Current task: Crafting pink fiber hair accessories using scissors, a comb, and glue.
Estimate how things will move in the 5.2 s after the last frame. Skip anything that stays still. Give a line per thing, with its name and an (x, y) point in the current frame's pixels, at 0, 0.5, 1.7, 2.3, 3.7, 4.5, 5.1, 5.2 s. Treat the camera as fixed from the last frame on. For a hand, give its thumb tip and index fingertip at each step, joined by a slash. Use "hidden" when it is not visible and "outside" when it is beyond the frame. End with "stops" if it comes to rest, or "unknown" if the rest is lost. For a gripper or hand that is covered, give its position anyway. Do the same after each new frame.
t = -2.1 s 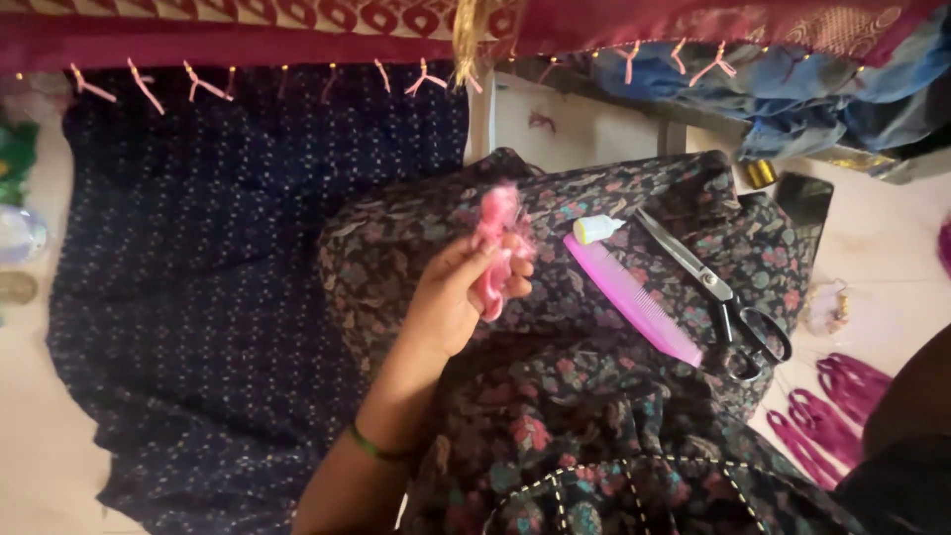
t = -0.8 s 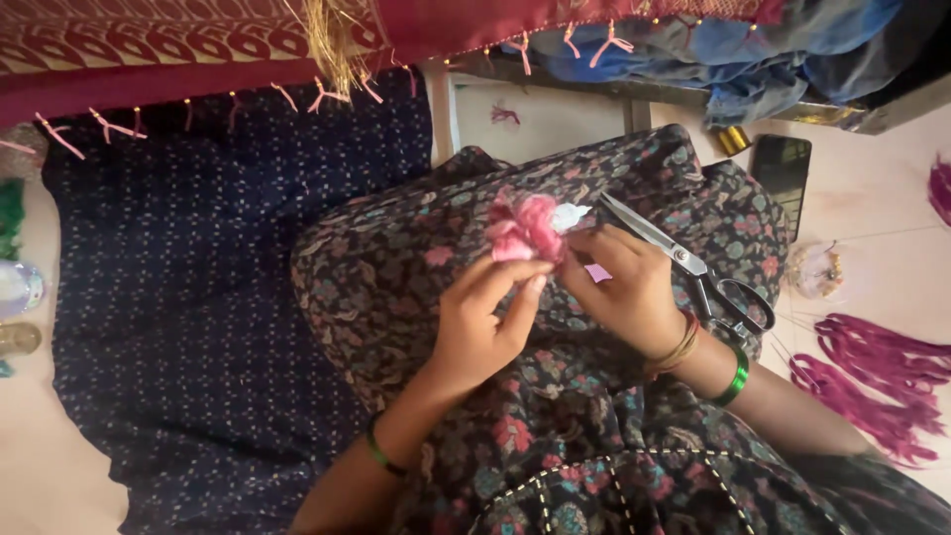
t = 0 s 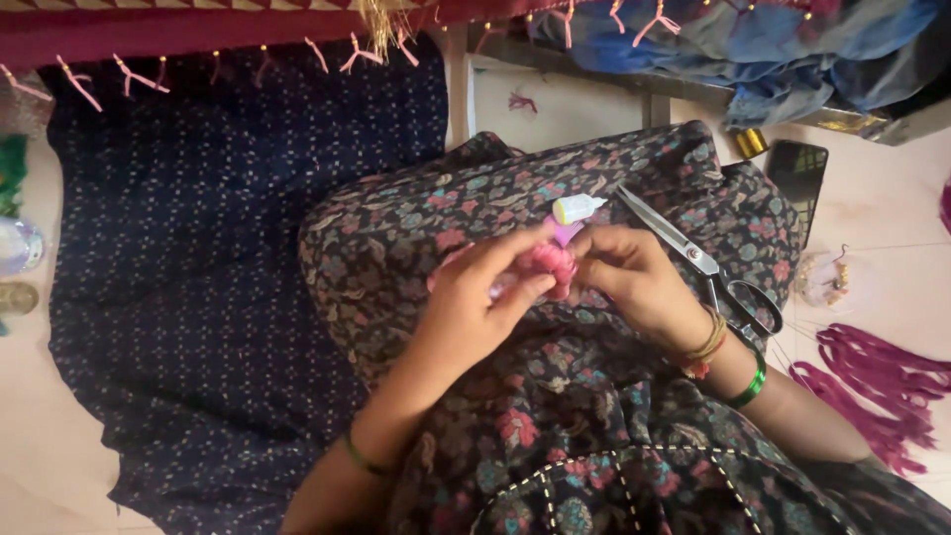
pink fiber bundle: (544, 269) (538, 267) (563, 272) (537, 266) (584, 248) (562, 263) (487, 223) (501, 214)
left hand: (541, 272)/(538, 231) (549, 265)/(545, 248) (554, 274)/(540, 260) (549, 269)/(533, 255) (556, 267)/(558, 251) (546, 261)/(541, 256) (420, 194)/(422, 198) (332, 197)/(338, 206)
right hand: (575, 267)/(564, 268) (573, 266)/(564, 245) (592, 269)/(583, 264) (573, 268)/(575, 252) (643, 221)/(603, 187) (574, 317)/(560, 278) (610, 268)/(591, 285) (671, 251)/(652, 246)

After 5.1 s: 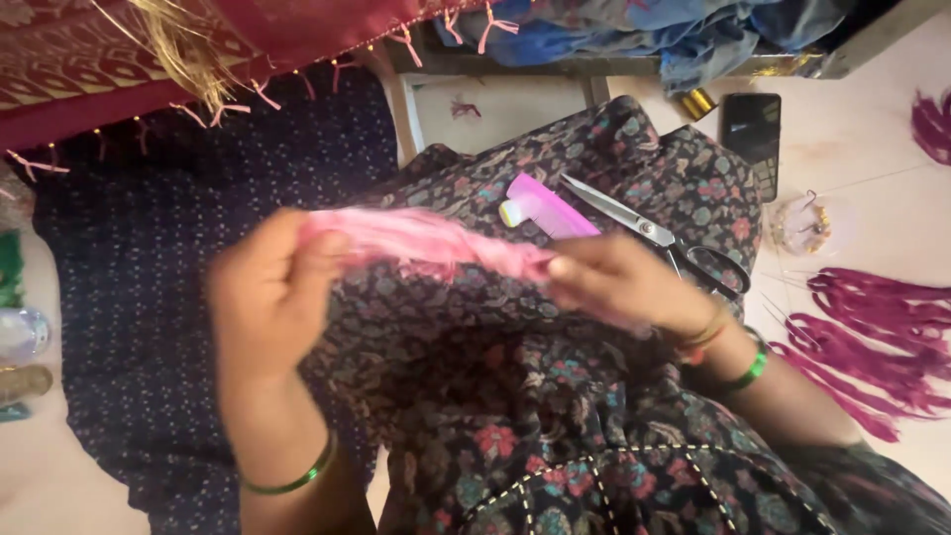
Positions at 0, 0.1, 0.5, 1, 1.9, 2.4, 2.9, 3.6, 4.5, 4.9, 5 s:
pink fiber bundle: (423, 242) (437, 231) (484, 270) (554, 182) (546, 249) (487, 268) (485, 216) (488, 222) (500, 223) (509, 232) (515, 233)
left hand: (340, 230)/(347, 232) (257, 246)/(267, 252) (460, 312)/(458, 315) (457, 315)/(451, 315) (368, 318)/(386, 283) (236, 318)/(237, 306) (408, 303)/(383, 262) (494, 264)/(480, 252) (490, 251)/(481, 233) (501, 250)/(489, 243) (502, 244)/(489, 240)
right hand: (561, 266)/(549, 284) (622, 238)/(605, 235) (590, 232)/(572, 143) (777, 115)/(656, 90) (683, 209)/(654, 199) (758, 199)/(739, 198) (735, 63)/(711, 70) (502, 250)/(505, 232) (518, 262)/(514, 251) (529, 267)/(529, 256) (545, 256)/(550, 251)

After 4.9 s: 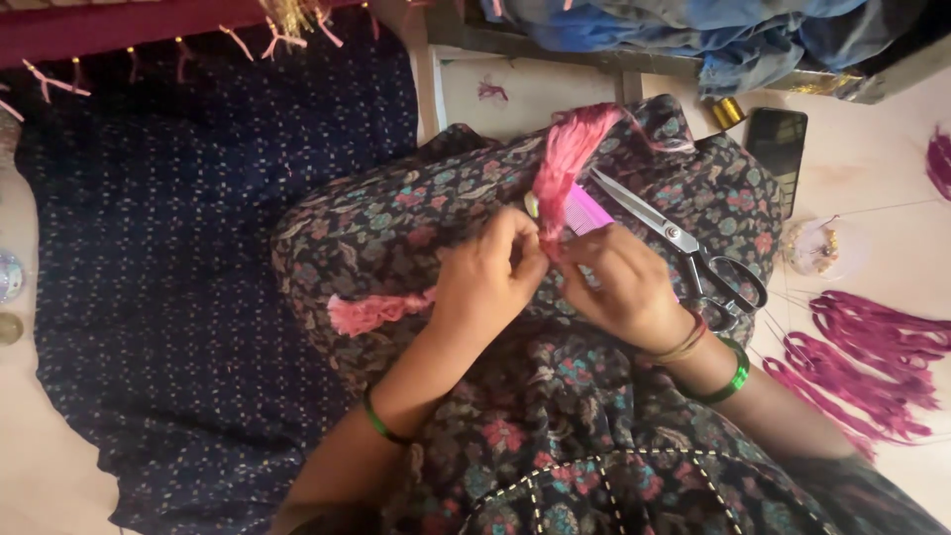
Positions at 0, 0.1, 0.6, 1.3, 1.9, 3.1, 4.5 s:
pink fiber bundle: (550, 226) (555, 228) (562, 214) (563, 230) (558, 213) (560, 234) (460, 276)
left hand: (538, 244)/(527, 235) (540, 238)/(527, 232) (560, 241)/(550, 238) (570, 254)/(559, 240) (541, 236)/(548, 234) (475, 224)/(495, 188) (607, 264)/(615, 270)
right hand: (566, 264)/(570, 253) (583, 255)/(591, 250) (582, 255)/(589, 235) (597, 255)/(594, 231) (587, 245)/(584, 226) (721, 200)/(698, 199) (687, 223)/(680, 213)

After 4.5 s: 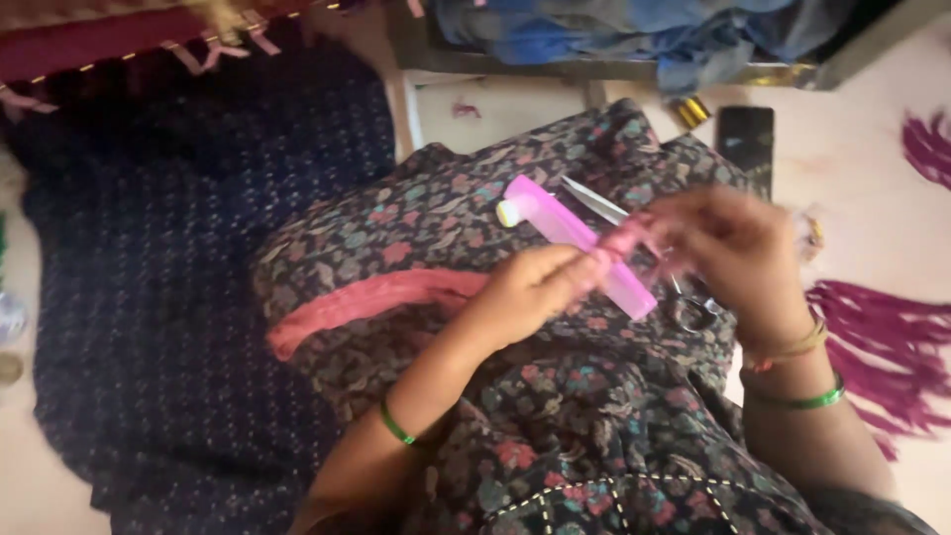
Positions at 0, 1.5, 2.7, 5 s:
pink fiber bundle: (446, 290) (423, 283) (441, 284) (521, 229)
left hand: (590, 267)/(600, 272) (554, 250)/(549, 238) (543, 249)/(547, 240) (543, 193)/(545, 176)
right hand: (667, 220)/(659, 211) (578, 264)/(579, 241) (598, 254)/(598, 242) (865, 348)/(854, 314)

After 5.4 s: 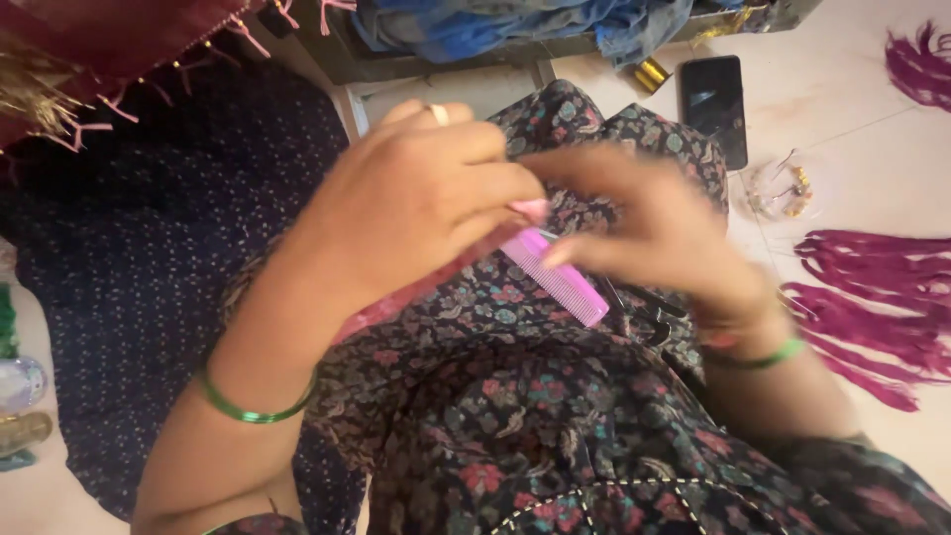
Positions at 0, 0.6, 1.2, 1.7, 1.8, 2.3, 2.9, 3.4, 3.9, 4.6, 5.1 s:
pink fiber bundle: (453, 267) (550, 262) (498, 280) (382, 324) (388, 336) (524, 288) (528, 291) (521, 280) (488, 245) (556, 248) (539, 244)
pink plastic comb: (547, 270) (547, 270) (547, 270) (547, 270) (547, 270) (547, 270) (524, 210) (921, 121) (749, 258) (719, 175) (846, 153)
left hand: (517, 213)/(527, 204) (497, 293)/(496, 307) (488, 311)/(474, 306) (175, 369)/(153, 364) (188, 370)/(155, 362) (542, 302)/(523, 305) (544, 300)/(513, 304) (533, 297)/(506, 289) (494, 225)/(473, 190) (530, 229)/(556, 228) (497, 220)/(519, 233)
right hand: (559, 263)/(542, 184) (765, 133)/(749, 131) (563, 265)/(544, 207) (605, 261)/(583, 248) (605, 266)/(587, 259) (717, 198)/(702, 185) (514, 225)/(514, 178) (842, 123)/(801, 148) (716, 236)/(706, 243) (722, 217)/(738, 216) (777, 215)/(791, 209)

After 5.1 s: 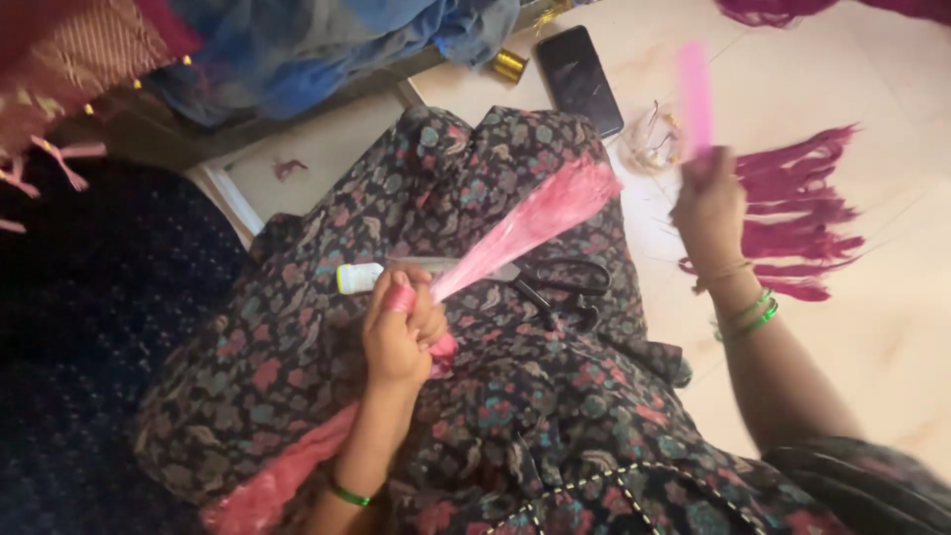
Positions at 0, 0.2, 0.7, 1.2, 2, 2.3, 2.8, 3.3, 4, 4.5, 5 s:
pink fiber bundle: (446, 285) (445, 288) (451, 291) (442, 295) (464, 291) (453, 292) (440, 291) (438, 289) (440, 294) stops
pink plastic comb: (695, 116) (583, 166) (589, 141) (688, 123) (611, 150) (551, 169) (599, 149) (562, 157) (543, 201) (629, 142) (597, 151)
left hand: (396, 275)/(423, 280) (399, 275)/(426, 282) (410, 283)/(433, 289) (394, 285)/(417, 292) (430, 282)/(449, 289) (416, 280)/(438, 287) (403, 281)/(426, 291) (392, 282)/(414, 289) (403, 284)/(426, 292) (394, 287)/(417, 295) (393, 285)/(416, 293)
right hand: (662, 183)/(672, 174) (644, 195)/(648, 187) (631, 184)/(633, 176) (674, 178)/(670, 175) (646, 191)/(652, 181) (630, 205)/(627, 199) (631, 206)/(635, 201) (633, 201)/(630, 191) (606, 212)/(608, 197) (649, 193)/(647, 191) (636, 213)/(635, 200)

